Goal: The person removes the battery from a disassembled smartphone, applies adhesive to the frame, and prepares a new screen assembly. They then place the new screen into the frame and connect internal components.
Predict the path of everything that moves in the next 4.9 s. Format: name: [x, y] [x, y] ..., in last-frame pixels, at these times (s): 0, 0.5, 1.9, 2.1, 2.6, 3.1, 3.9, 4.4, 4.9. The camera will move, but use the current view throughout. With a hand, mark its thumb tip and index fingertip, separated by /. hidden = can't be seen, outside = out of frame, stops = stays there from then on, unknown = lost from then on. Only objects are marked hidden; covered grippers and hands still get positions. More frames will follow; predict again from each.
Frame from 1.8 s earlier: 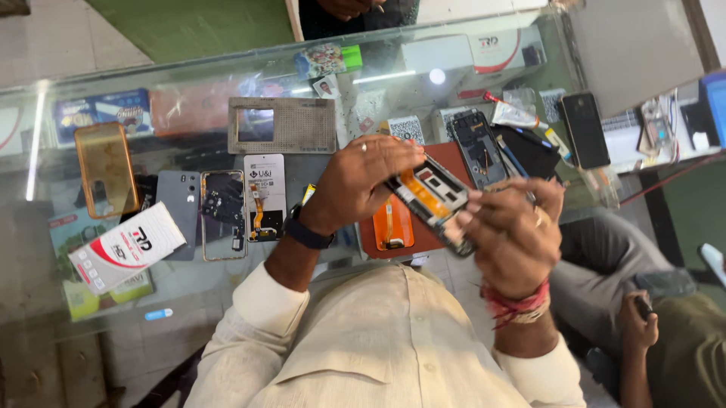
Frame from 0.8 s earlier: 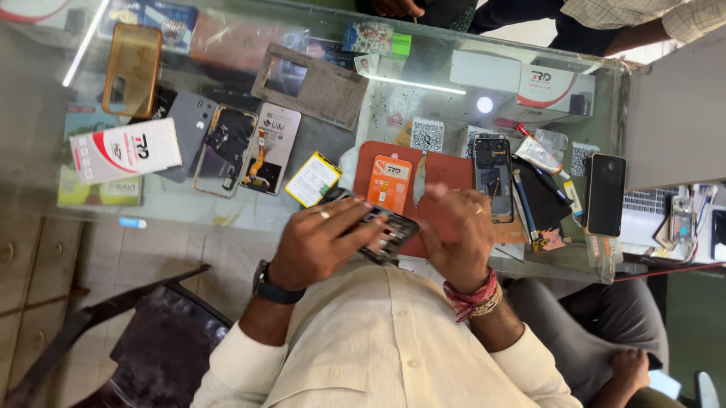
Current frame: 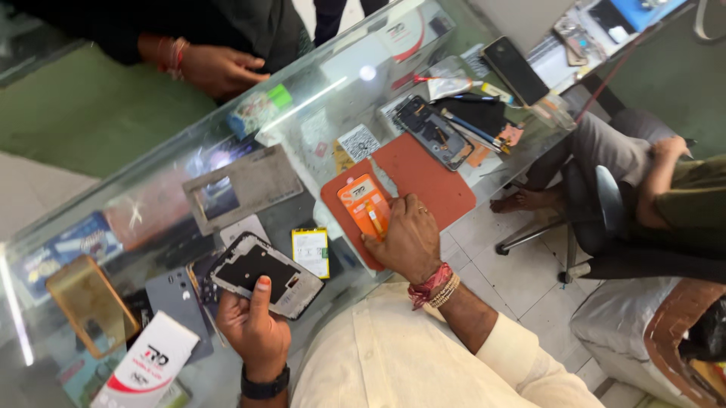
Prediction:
black and silver phone midframe: [267, 277] [268, 274] [371, 228] [372, 224] [368, 219] [357, 215] [359, 226] [371, 214] [380, 206]
new screen with orange backing and RD film: [370, 212] [357, 214] [424, 175] stops
left hand: [263, 279]/[251, 263] [260, 278]/[251, 261] [364, 222]/[363, 212] [363, 219]/[363, 209] [363, 218]/[360, 205] [349, 213]/[347, 203] [354, 218]/[354, 211] [369, 206]/[360, 193] [381, 200]/[350, 190]
right hand: [366, 235]/[393, 206] [360, 241]/[381, 195] [419, 202]/[439, 169] [413, 214]/[414, 204] [393, 214]/[396, 216] [411, 226]/[399, 226] [431, 203]/[429, 193] [492, 95]/[493, 78] [473, 74]/[470, 57]

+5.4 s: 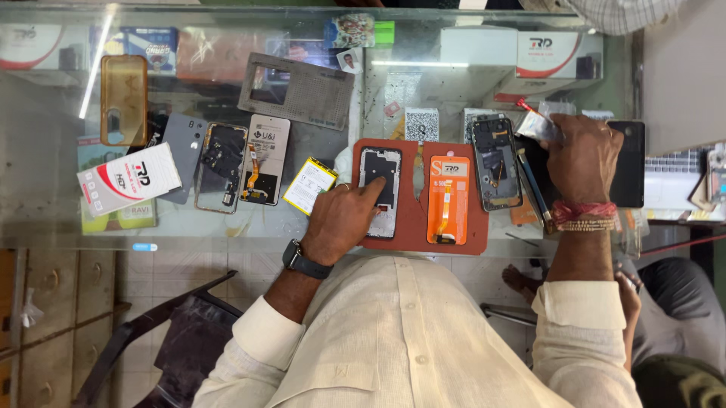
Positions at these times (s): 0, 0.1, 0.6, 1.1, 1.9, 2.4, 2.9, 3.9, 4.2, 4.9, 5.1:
black and silver phone midframe: [379, 193] [380, 192] [362, 189] stops
yellow T-7000 glue tube: [539, 127] [538, 126] [461, 185] [312, 225] [300, 217] [325, 206] [338, 232] [345, 234] [369, 225] [359, 224] [359, 223]
left hand: [381, 211]/[381, 182] [381, 205]/[379, 181] [331, 212]/[339, 207] [268, 222]/[275, 215] [287, 228]/[298, 226] [303, 229]/[308, 211] [285, 232]/[291, 201] [265, 215]/[260, 206] [255, 149]/[213, 104] [259, 146]/[222, 90] [266, 147]/[232, 103]
right hand: [545, 141]/[554, 123] [547, 137]/[555, 117] [451, 205]/[476, 167] [320, 244]/[341, 219] [277, 254]/[271, 250] [306, 232]/[323, 220] [333, 243]/[336, 231] [347, 242]/[344, 231] [367, 231]/[365, 220] [360, 231]/[358, 218] [360, 231]/[358, 217]

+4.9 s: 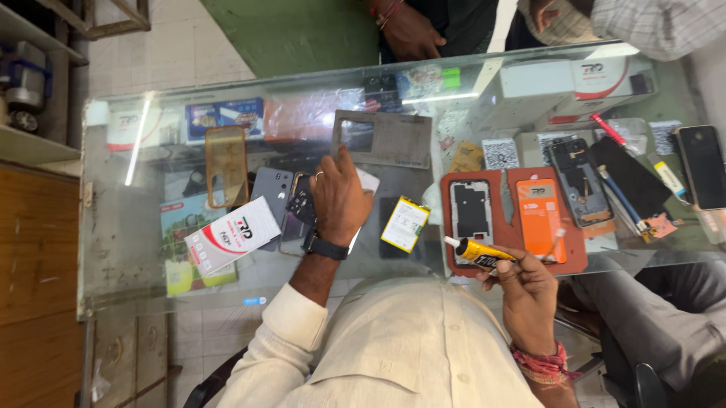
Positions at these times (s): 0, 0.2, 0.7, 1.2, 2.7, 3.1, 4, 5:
yellow T-7000 glue tube: [482, 255] [482, 255] [483, 255] [480, 253] [458, 262] [456, 269] [455, 277] [476, 274]
black display panel with silver U&i back: [357, 204] [359, 203] [362, 206] [356, 173] [377, 129] stops
left hand: [371, 192]/[341, 146] [380, 192]/[349, 157] [379, 182]/[363, 165] [345, 136]/[342, 133] [422, 262]/[430, 252] [436, 278]/[414, 265] [440, 283]/[420, 270] [452, 275]/[452, 266]
right hand: [500, 261]/[491, 249] [500, 261]/[491, 248] [500, 262]/[491, 249] [497, 260]/[488, 248] [477, 265]/[467, 257] [473, 275]/[463, 266] [471, 280]/[461, 274] [490, 272]/[477, 266]

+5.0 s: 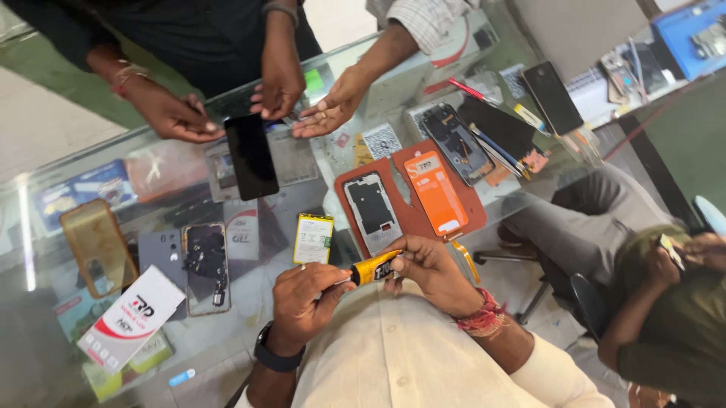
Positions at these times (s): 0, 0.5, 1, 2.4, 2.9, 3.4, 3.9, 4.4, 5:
black and silver phone midframe: [373, 215] [373, 215] [373, 215] [353, 225] [312, 241] [312, 249] [336, 228] [362, 199] [352, 192]
yellow T-7000 glue tube: [375, 269] [433, 225] [545, 188] [503, 193] [501, 179] [494, 189] [497, 190] [492, 188] [498, 185]
yellow-edged phone battery: [313, 239] [313, 239] [312, 231] [260, 220] stops
left hand: [350, 280]/[344, 273] [369, 264]/[350, 240] [329, 244]/[298, 222] [372, 242]/[328, 201] [324, 261]/[291, 218] [322, 271]/[300, 231] [348, 250]/[320, 215] [379, 214]/[350, 184] [435, 223]/[418, 196]
right hand: [391, 260]/[380, 258] [448, 225]/[430, 218] [551, 200]/[537, 192] [509, 203]/[501, 195] [506, 189]/[499, 179] [500, 198]/[493, 190] [504, 200]/[498, 193] [499, 199]/[494, 191] [507, 194]/[497, 187]

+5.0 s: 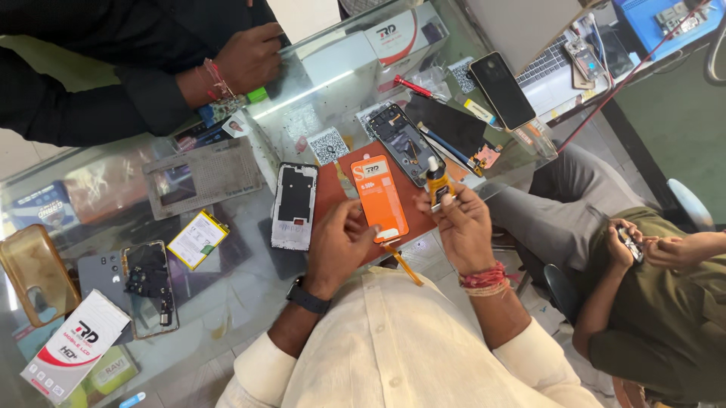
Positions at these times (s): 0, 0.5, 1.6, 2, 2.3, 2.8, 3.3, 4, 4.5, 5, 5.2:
new screen with orange backing and RD film: [380, 199] [381, 198] [301, 216] [213, 259] [224, 246] [327, 225] [301, 216] [240, 225] [145, 278] [146, 280] [153, 276]
yellow T-7000 glue tube: [438, 187] [427, 199] [422, 200] [369, 220] [333, 249] [365, 217] [393, 197] [388, 183] [389, 184] [390, 178] [388, 178]
left hand: [376, 230]/[359, 203] [384, 215]/[365, 195] [296, 235]/[292, 213] [213, 263]/[230, 233] [221, 258]/[246, 223] [346, 247]/[306, 239] [336, 233]/[291, 230] [241, 229]/[220, 213] [135, 284]/[107, 260] [151, 285]/[124, 262] [155, 279]/[127, 264]
right hand: [446, 195]/[438, 188] [436, 205]/[427, 197] [430, 205]/[424, 198] [378, 222]/[367, 220] [342, 248]/[334, 257] [365, 224]/[350, 222] [400, 204]/[391, 199] [398, 189]/[394, 186] [400, 191]/[399, 186] [401, 185]/[408, 181] [399, 189]/[410, 179]

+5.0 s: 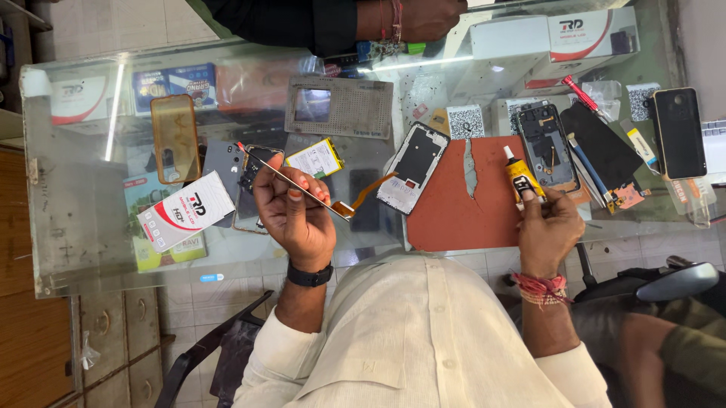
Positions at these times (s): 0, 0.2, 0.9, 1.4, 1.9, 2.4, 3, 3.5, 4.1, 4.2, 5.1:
black and silver phone midframe: [413, 168] [413, 168] [413, 168] [413, 168] [426, 165] [477, 199] [465, 197] [462, 205] [467, 200] [468, 200] [462, 204]
new screen with orange backing and RD film: [295, 184] [298, 183] [407, 188] [444, 192] [474, 193] [525, 209] [487, 212] [419, 187] [479, 210] [482, 211] [468, 198]
left hand: [296, 190]/[276, 160] [297, 186]/[275, 163] [393, 194]/[389, 176] [404, 185]/[392, 165] [425, 194]/[401, 137] [458, 230]/[464, 175] [450, 256]/[451, 194] [417, 224]/[401, 172] [458, 243]/[455, 183] [462, 246]/[461, 186] [436, 242]/[426, 181]
right hand: [527, 192]/[536, 191] [525, 195]/[541, 190] [422, 236]/[423, 197] [449, 219]/[453, 193] [474, 222]/[481, 201] [509, 233]/[518, 220] [465, 234]/[472, 222] [475, 226]/[475, 218] [507, 213]/[516, 186] [500, 208]/[516, 183] [490, 191]/[507, 167]

